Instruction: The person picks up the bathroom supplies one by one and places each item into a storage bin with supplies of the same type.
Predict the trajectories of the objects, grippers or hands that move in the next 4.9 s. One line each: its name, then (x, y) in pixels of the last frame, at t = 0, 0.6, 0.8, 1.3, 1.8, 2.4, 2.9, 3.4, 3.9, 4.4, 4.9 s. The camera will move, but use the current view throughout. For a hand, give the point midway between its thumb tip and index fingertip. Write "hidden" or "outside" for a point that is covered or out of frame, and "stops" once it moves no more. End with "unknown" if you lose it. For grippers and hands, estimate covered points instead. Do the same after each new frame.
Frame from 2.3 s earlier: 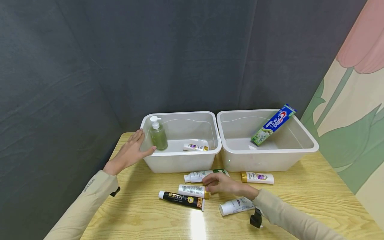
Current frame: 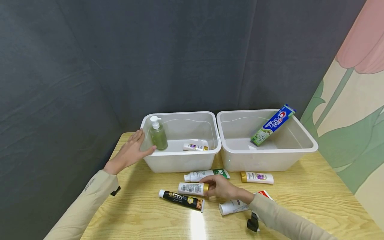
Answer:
small white bottle with gold cap: (193, 189) (193, 185) (193, 185) (193, 178) (192, 170) (191, 159) (191, 144) (188, 138) (185, 134) (183, 133) (183, 131)
right hand: (206, 189) (205, 183) (205, 182) (207, 174) (207, 165) (207, 155) (207, 140) (203, 134) (198, 130) (197, 128) (193, 126)

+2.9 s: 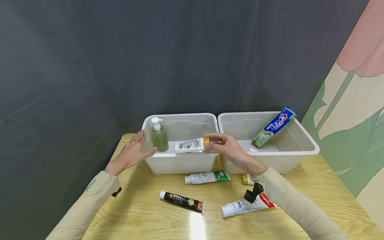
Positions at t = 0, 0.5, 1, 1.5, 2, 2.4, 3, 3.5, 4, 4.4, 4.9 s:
small white bottle with gold cap: (193, 145) (190, 139) (186, 136) (185, 134) (184, 132) (184, 131) (185, 144) stops
right hand: (209, 142) (204, 136) (199, 132) (198, 129) (195, 128) stops

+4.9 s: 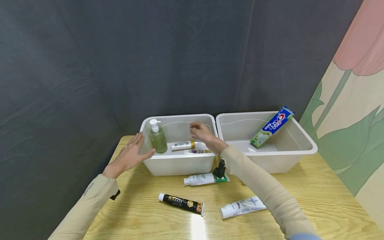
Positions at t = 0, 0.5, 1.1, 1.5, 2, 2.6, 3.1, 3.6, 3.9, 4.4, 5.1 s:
right hand: (195, 127) (198, 126) (199, 125) (201, 127) (205, 129) (207, 132) (209, 134) (212, 135) (213, 137) (216, 140) (221, 143)

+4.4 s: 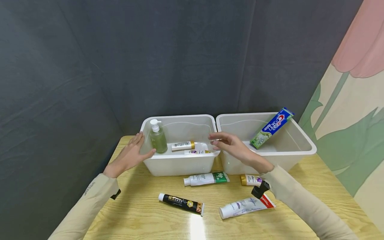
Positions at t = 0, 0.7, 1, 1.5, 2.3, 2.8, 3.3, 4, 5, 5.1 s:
right hand: (216, 140) (221, 143) (224, 144) (228, 146) (236, 153) (241, 160) (249, 163) (259, 167) (268, 170) (269, 171)

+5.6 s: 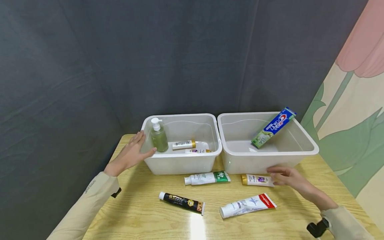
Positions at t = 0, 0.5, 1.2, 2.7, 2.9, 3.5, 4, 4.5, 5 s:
small white bottle with gold cap and purple label: (258, 180) (258, 180) (258, 181) (256, 179) (256, 179) (254, 178) (251, 177) (247, 175) (244, 173)
right hand: (275, 173) (277, 177) (275, 181) (273, 179) (273, 178) (273, 175) (269, 174) (265, 173) (263, 170)

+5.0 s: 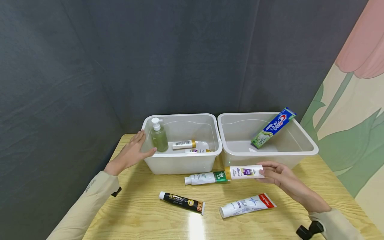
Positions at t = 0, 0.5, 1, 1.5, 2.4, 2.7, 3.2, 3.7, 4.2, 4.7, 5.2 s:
small white bottle with gold cap and purple label: (244, 173) (240, 167) (235, 159) (228, 147) (209, 134) (204, 131) (195, 130) (189, 129) (186, 129) (184, 137) (184, 137)
right hand: (263, 169) (261, 164) (256, 156) (248, 145) (227, 131) (220, 129) (210, 126) (202, 124) (198, 125) stops

